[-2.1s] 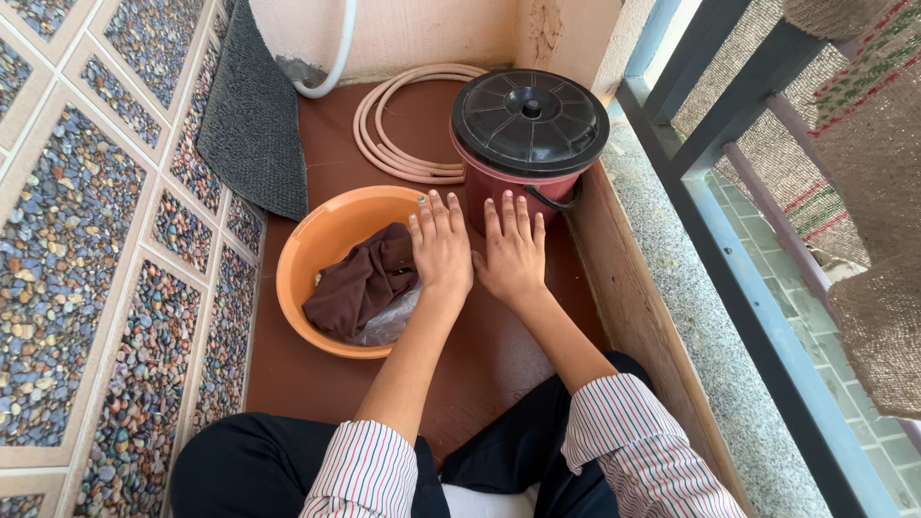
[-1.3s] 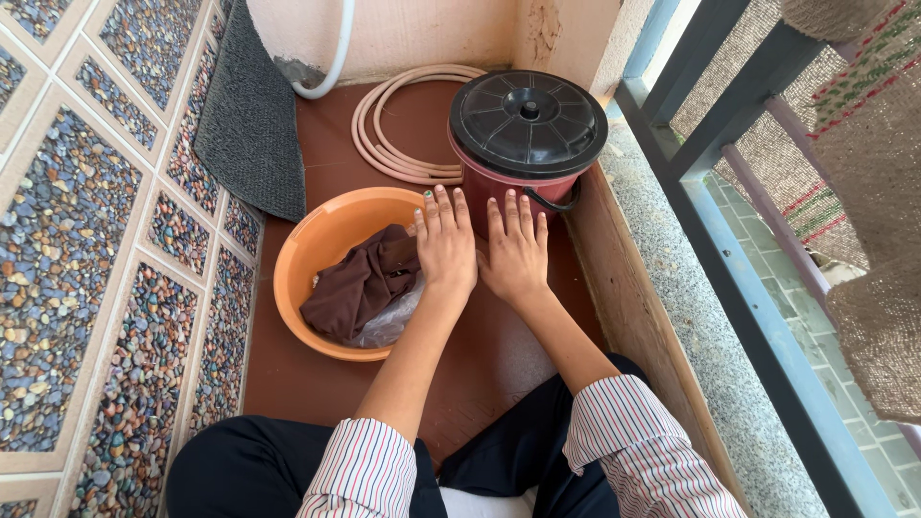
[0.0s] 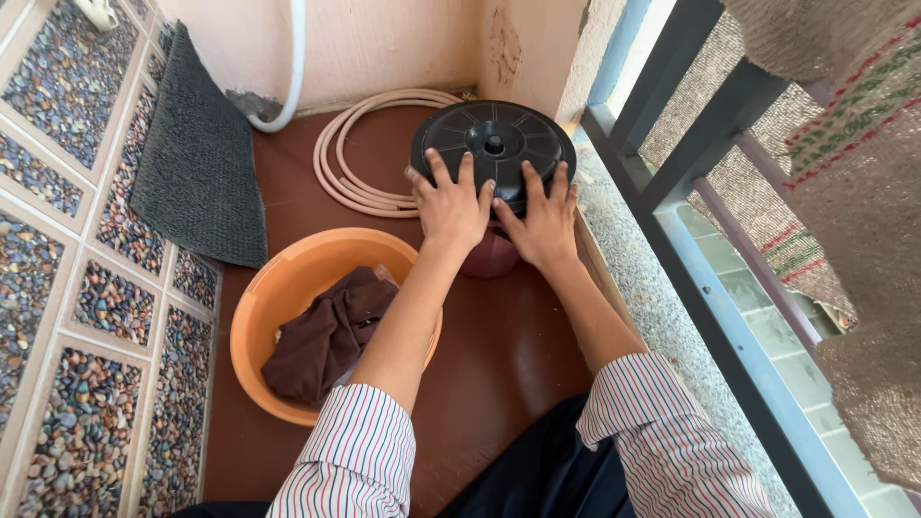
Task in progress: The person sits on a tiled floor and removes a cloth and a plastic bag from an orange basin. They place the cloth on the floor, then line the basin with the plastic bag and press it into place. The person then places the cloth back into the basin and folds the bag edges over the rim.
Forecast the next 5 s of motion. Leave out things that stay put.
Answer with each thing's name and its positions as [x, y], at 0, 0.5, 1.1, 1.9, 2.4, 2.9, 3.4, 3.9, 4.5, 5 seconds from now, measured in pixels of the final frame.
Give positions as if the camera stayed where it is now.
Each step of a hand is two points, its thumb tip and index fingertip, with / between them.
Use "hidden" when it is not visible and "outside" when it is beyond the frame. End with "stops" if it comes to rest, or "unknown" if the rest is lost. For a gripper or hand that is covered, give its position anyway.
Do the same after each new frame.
black round bucket lid: [494, 150] [493, 152] [499, 146] [502, 250] [521, 290] [534, 329] [520, 347] [503, 341] [511, 336] [509, 336]
left hand: [490, 187]/[465, 156] [498, 184]/[457, 157] [475, 177]/[454, 154] [443, 275]/[402, 263] [451, 308]/[418, 293] [457, 339]/[428, 323] [456, 353]/[430, 341] [455, 349]/[428, 332] [485, 356]/[463, 333] [479, 375]/[457, 350]
right hand: [496, 206]/[530, 163] [494, 209]/[553, 165] [498, 212]/[561, 163] [486, 335]/[559, 287] [495, 378]/[580, 333] [500, 419]/[593, 380] [495, 423]/[574, 389] [483, 404]/[549, 377] [498, 386]/[557, 369] [493, 389]/[552, 372]

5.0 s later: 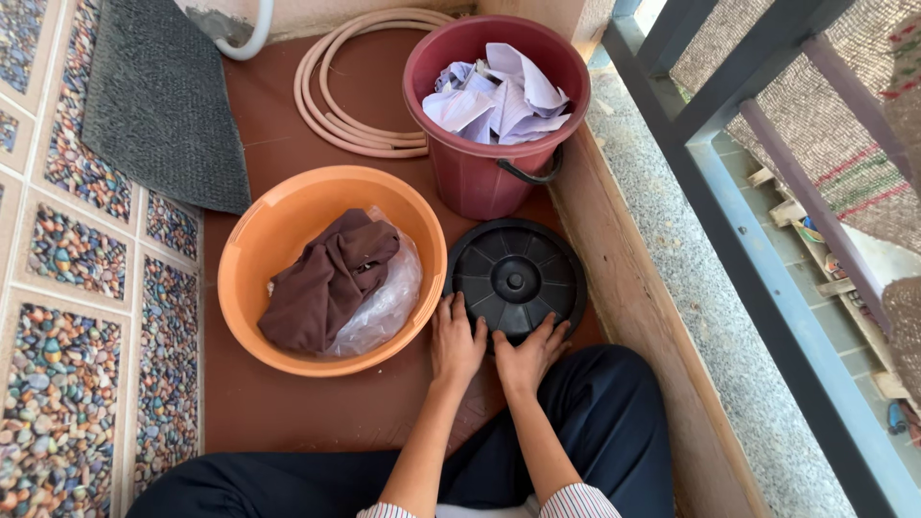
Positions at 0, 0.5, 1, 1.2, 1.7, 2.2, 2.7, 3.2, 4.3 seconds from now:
black round bucket lid: [515, 279] [497, 300] stops
brown cloth: [328, 281] [328, 281] [328, 281] [328, 281] [328, 281] [316, 283] [322, 236] [360, 202] [459, 162]
left hand: [481, 320]/[458, 295] [467, 285]/[469, 244] [455, 185]/[458, 139] [459, 170]/[467, 126] [402, 239]/[385, 206] [342, 261]/[333, 254] [386, 203]/[363, 211] [384, 217]/[356, 178] [421, 185]/[426, 163]
right hand: [495, 334]/[556, 316] [481, 272]/[492, 245] [470, 201]/[497, 146] [478, 198]/[500, 144] [431, 270]/[435, 224] [399, 284]/[398, 237] [352, 260]/[389, 197] [387, 220]/[408, 187] [488, 178]/[523, 131]

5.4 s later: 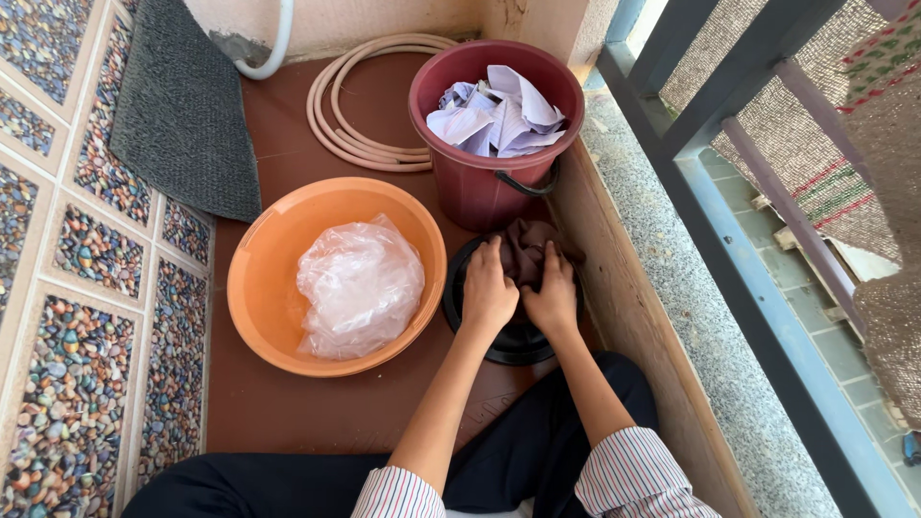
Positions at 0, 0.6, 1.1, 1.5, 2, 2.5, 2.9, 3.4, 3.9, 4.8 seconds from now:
brown cloth: [527, 255] [523, 249] [495, 274] stops
crumpled clear plastic bag: [361, 285] [361, 285] [343, 281] [358, 215] [392, 221] [430, 228] [516, 236] [532, 237] [537, 254] [533, 255]
left hand: [502, 278]/[493, 236] [489, 286]/[485, 242] [381, 293]/[373, 298] [397, 254]/[390, 243] [366, 257]/[303, 251] [409, 264]/[402, 250] [488, 267]/[485, 269] [506, 274]/[500, 273] [507, 279]/[484, 241] [501, 281]/[490, 246]
right hand: [523, 285]/[553, 236] [507, 283]/[522, 233] [405, 293]/[403, 261] [406, 241]/[404, 235] [443, 242]/[442, 227] [483, 246]/[484, 232] [565, 260]/[572, 251] [546, 264]/[584, 229] [516, 281]/[518, 234] [511, 277]/[512, 240]

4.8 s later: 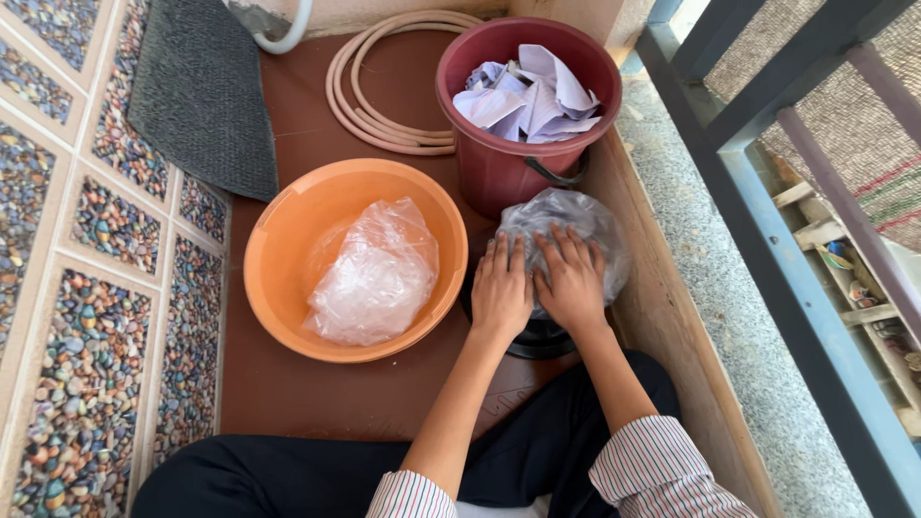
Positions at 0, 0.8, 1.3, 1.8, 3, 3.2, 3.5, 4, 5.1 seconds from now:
crumpled clear plastic bag: [563, 248] [507, 264] stops
clear plastic carrier bag: [374, 273] [374, 273] [383, 274] [369, 230] [399, 227] [414, 230] [411, 245] [413, 253] [455, 234]
left hand: [526, 273]/[516, 237] [370, 275]/[335, 253] [369, 289]/[346, 298] [358, 254]/[351, 247] [399, 270]/[405, 269] [404, 269]/[341, 271] [425, 243]/[354, 231] [426, 250]/[402, 247] [416, 245]/[419, 239]
right hand: [537, 270]/[539, 232] [449, 292]/[445, 258] [408, 300]/[405, 271] [409, 275]/[426, 234] [452, 237]/[482, 214] [462, 236]/[494, 207] [456, 241]/[456, 213] [466, 244]/[491, 212] [514, 235]/[500, 253]

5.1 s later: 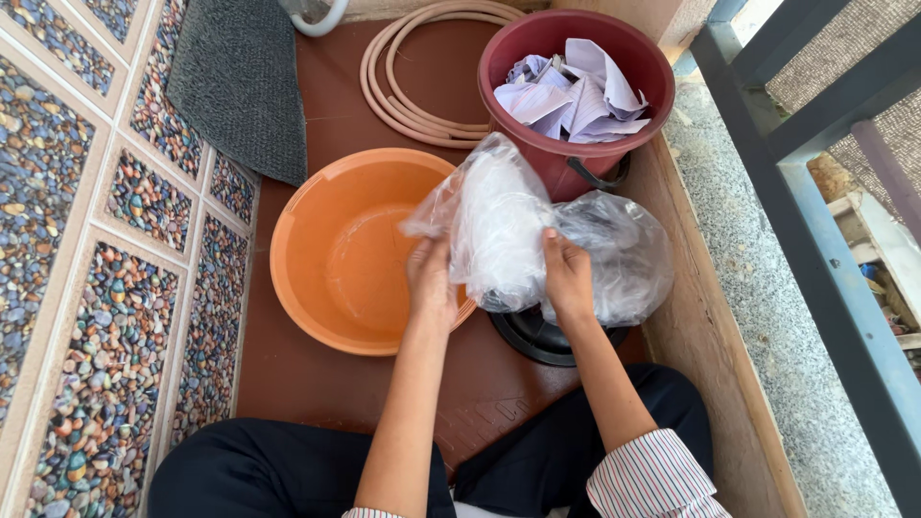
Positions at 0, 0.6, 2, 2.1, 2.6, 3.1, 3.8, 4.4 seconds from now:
clear plastic carrier bag: [492, 226] [489, 210] [509, 184] [507, 180] [503, 206] [407, 218] [403, 233] [402, 245]
left hand: [446, 234]/[450, 228] [443, 207]/[445, 192] [425, 209]/[402, 217] [442, 220]/[416, 220] [422, 219]/[431, 225] [286, 209]/[280, 228] [297, 212]/[282, 207] [408, 251]/[402, 251]
right hand: [549, 231]/[532, 248] [507, 262]/[542, 217] [562, 222]/[578, 214] [527, 239]/[534, 220] [497, 225]/[493, 229] [502, 220]/[520, 207] [428, 281]/[414, 244] [436, 325]/[419, 238]

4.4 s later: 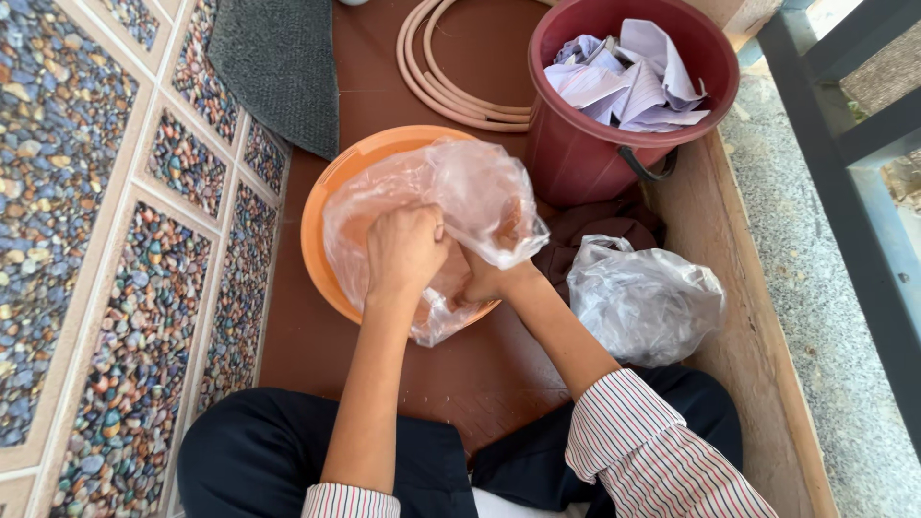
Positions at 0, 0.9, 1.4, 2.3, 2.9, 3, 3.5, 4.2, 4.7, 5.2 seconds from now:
clear plastic carrier bag: [432, 227] [428, 229] [419, 235] [424, 242] [434, 247] [433, 242] [435, 236] [437, 244] [436, 241] [436, 255]
left hand: [439, 234]/[433, 234] [411, 259]/[423, 232] [390, 270]/[401, 231] [465, 302]/[448, 254] [452, 188]/[444, 186] [422, 207]/[416, 199] [422, 152]/[434, 130] [471, 152]/[461, 86] [449, 145]/[461, 138] [472, 175]/[490, 160]
right hand: [460, 313]/[448, 221] [441, 250]/[442, 208] [439, 277]/[457, 231] [462, 276]/[461, 237] [460, 303]/[464, 250] [454, 279]/[468, 247] [478, 209]/[504, 139] [496, 196]/[499, 139] [521, 177]/[532, 129] [507, 187]/[495, 163]

